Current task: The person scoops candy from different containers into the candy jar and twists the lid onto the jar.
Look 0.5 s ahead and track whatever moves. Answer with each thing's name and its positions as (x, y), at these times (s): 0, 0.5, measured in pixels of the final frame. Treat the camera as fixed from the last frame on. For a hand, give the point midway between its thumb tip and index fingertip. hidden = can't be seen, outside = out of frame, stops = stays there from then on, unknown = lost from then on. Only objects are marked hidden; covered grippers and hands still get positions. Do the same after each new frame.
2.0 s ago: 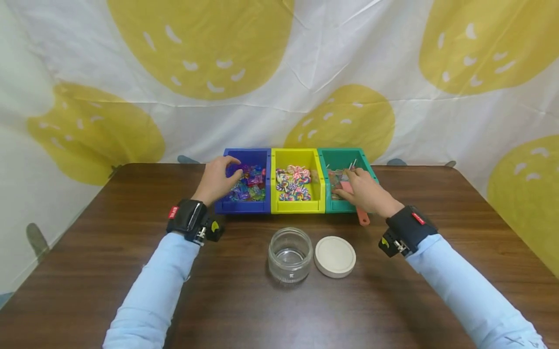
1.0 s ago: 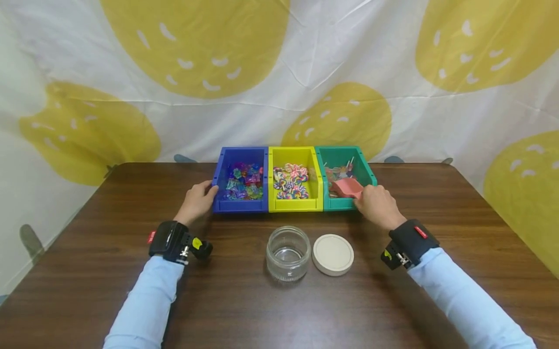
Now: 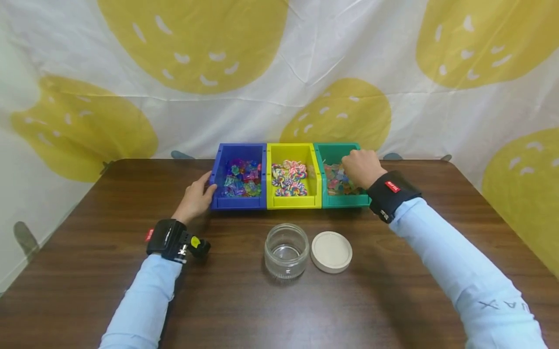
right hand: (342, 170) (355, 173)

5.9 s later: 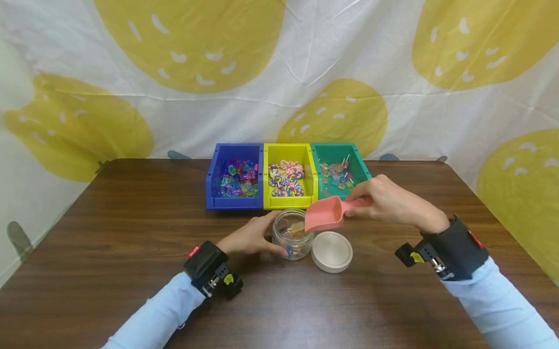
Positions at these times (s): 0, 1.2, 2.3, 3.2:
left hand: (284, 228) (276, 220) (211, 175) (211, 177)
right hand: (337, 208) (338, 203) (287, 179) unknown

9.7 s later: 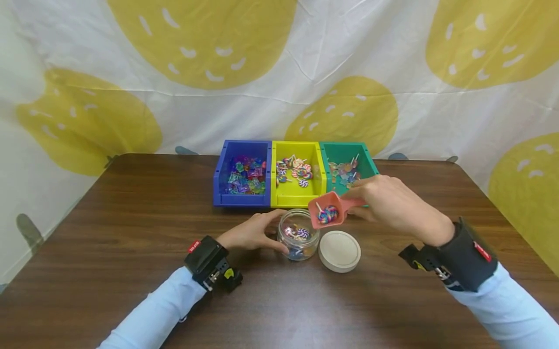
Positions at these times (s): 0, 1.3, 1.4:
pink plastic scoop: (329, 209) (318, 194) (312, 189)
scoopful of striped swirl lollipops: (314, 222) (297, 235) (297, 235)
left hand: (286, 227) (252, 196) (243, 189)
right hand: (338, 207) (327, 192) (324, 189)

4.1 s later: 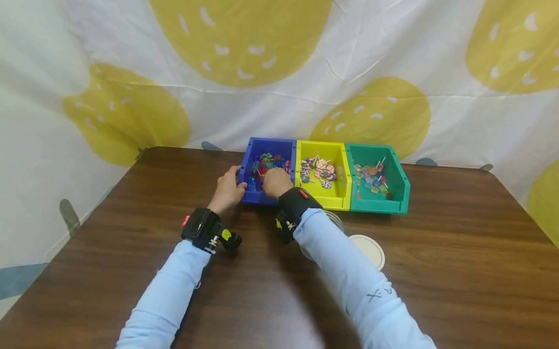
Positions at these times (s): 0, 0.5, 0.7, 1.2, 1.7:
pink plastic scoop: (265, 173) (266, 168) (266, 168) (269, 165) (271, 160)
right hand: (262, 183) (263, 184) (265, 182) (269, 179) (272, 173)

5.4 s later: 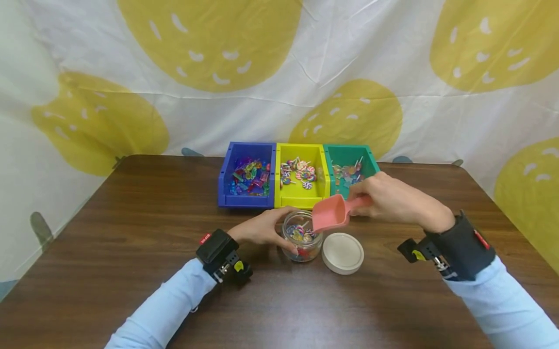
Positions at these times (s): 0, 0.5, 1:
pink plastic scoop: (333, 212) (334, 206) (320, 177)
left hand: (294, 225) (292, 221) (256, 184)
right hand: (343, 209) (341, 202) (330, 177)

